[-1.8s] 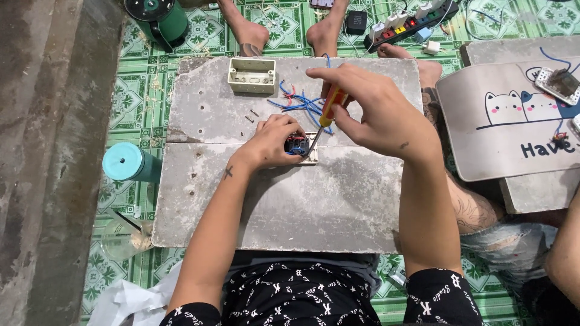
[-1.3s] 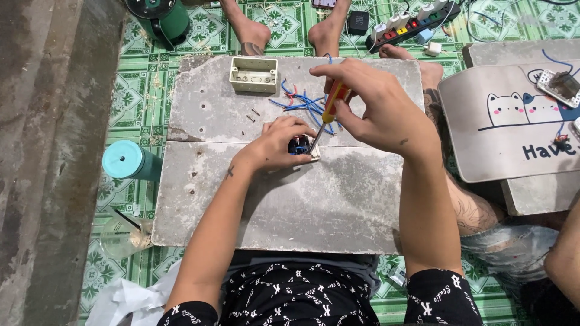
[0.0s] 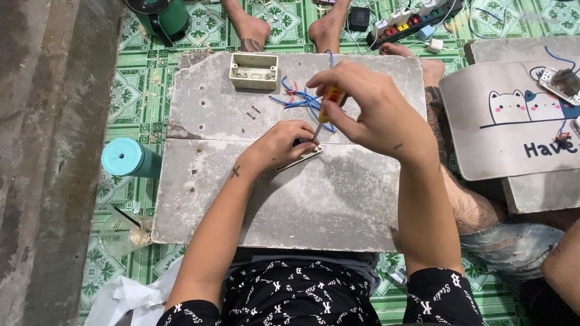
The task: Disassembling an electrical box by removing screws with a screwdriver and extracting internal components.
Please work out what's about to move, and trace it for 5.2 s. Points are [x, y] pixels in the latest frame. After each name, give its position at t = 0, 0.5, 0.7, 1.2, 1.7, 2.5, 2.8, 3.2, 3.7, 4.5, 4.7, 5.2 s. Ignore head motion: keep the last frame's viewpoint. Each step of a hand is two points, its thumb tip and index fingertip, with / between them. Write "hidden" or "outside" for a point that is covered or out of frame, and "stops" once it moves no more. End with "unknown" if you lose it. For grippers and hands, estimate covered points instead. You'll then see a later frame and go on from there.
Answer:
left hand: [316, 147]/[316, 145] [307, 156]/[314, 142] [308, 155]/[313, 141] [307, 153]/[311, 145] [308, 152]/[311, 147] [307, 150]/[311, 134] [307, 152]/[309, 133] [306, 151]/[308, 137] stops
right hand: [324, 101]/[311, 89] [310, 114]/[308, 85] [311, 116]/[307, 95] [306, 115]/[301, 101] [305, 110]/[292, 100] [315, 115]/[303, 76] [309, 113]/[302, 89] [308, 100]/[298, 87] [305, 112]/[297, 101] [323, 101]/[295, 81] [318, 104]/[294, 85] [306, 110]/[293, 92]

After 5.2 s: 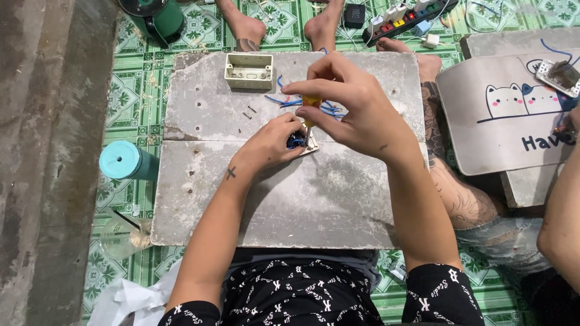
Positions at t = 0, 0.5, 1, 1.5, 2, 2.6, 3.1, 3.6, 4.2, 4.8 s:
right hand: [298, 108]/[284, 90] [317, 100]/[287, 90] [298, 108]/[284, 91] [302, 105]/[288, 82] [314, 97]/[289, 67] [323, 99]/[297, 89] [325, 95]/[304, 87] [322, 104]/[299, 96] [326, 100]/[300, 91] [326, 100]/[303, 89]

